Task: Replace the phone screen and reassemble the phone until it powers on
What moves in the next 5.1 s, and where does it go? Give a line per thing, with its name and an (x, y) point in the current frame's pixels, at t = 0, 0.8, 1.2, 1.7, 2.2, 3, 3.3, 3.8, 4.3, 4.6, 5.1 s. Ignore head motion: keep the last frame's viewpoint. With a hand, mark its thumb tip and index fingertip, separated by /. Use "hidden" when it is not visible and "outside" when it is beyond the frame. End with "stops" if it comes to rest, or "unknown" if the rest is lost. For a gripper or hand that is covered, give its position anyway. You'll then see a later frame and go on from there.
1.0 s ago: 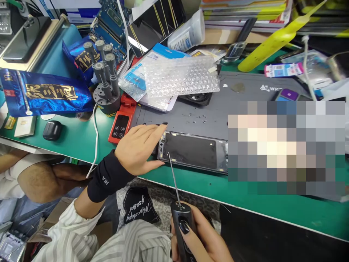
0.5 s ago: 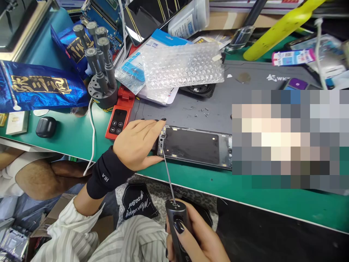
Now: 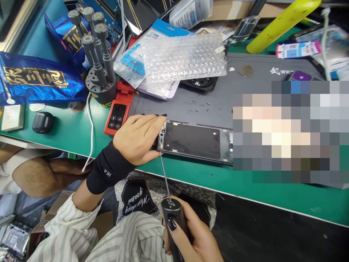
black electric rotary tool with thin metal rod: (174, 224) (173, 224) (184, 226) (181, 225) (174, 222) (176, 225) (176, 226) (169, 223) (165, 226) (218, 236) (235, 239)
left hand: (164, 148)/(167, 119) (166, 148)/(166, 119) (168, 152)/(168, 119) (165, 147)/(168, 120) (168, 150)/(167, 120) (168, 149)/(169, 120) (168, 150)/(167, 120) (166, 151)/(168, 121) (167, 148)/(167, 120) (166, 148)/(171, 113) (163, 145)/(176, 109)
right hand: (169, 215)/(165, 199) (169, 212)/(163, 199) (178, 216)/(173, 201) (176, 213)/(170, 198) (167, 212)/(164, 196) unknown

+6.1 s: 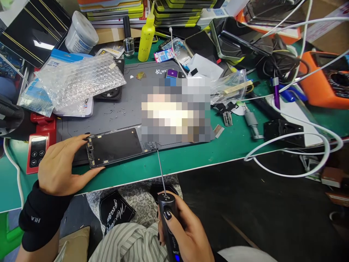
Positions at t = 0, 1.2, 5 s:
left hand: (99, 163)/(90, 138) (100, 163)/(87, 140) (98, 179)/(83, 156)

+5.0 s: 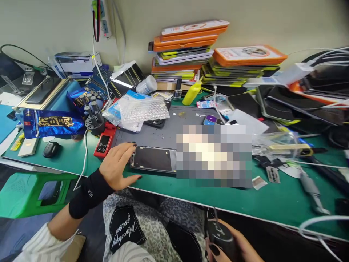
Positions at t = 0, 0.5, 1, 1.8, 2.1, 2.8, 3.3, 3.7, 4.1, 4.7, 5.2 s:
black electric rotary tool with thin metal rod: hidden hidden (198, 216) (191, 214) (192, 213) (194, 215) (194, 214) (193, 214) (194, 215) stops
left hand: (138, 172)/(136, 151) (142, 168)/(139, 141) (139, 167)/(137, 145) (138, 164)/(137, 144) stops

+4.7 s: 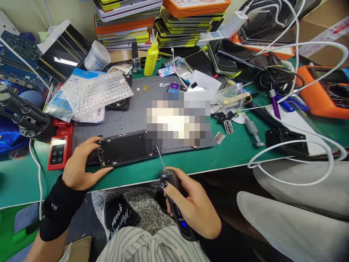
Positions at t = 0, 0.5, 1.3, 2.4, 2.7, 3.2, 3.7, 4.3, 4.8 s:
black electric rotary tool with thin metal rod: (174, 197) (177, 196) (174, 197) (159, 204) (153, 207) (143, 210) (135, 213) (133, 212) (128, 210)
left hand: (110, 165)/(100, 144) (111, 164)/(101, 145) (111, 165)/(101, 147) (113, 168)/(103, 158) (112, 168)/(103, 159) (112, 169)/(102, 160) (113, 169)/(102, 160) (111, 170)/(99, 159) (112, 171)/(97, 160)
right hand: (165, 181)/(161, 174) (165, 179)/(163, 173) (162, 180)/(160, 176) (149, 190)/(148, 184) (142, 194)/(141, 187) (132, 199)/(132, 187) (125, 203)/(127, 187) (122, 202)/(124, 186) (118, 202)/(120, 187)

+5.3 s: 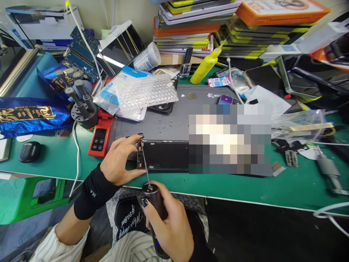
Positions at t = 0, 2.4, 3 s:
black electric rotary tool with thin metal rod: (154, 213) hidden (177, 206)
left hand: (149, 168)/(140, 153) (107, 204)/(106, 216) (144, 170)/(137, 136)

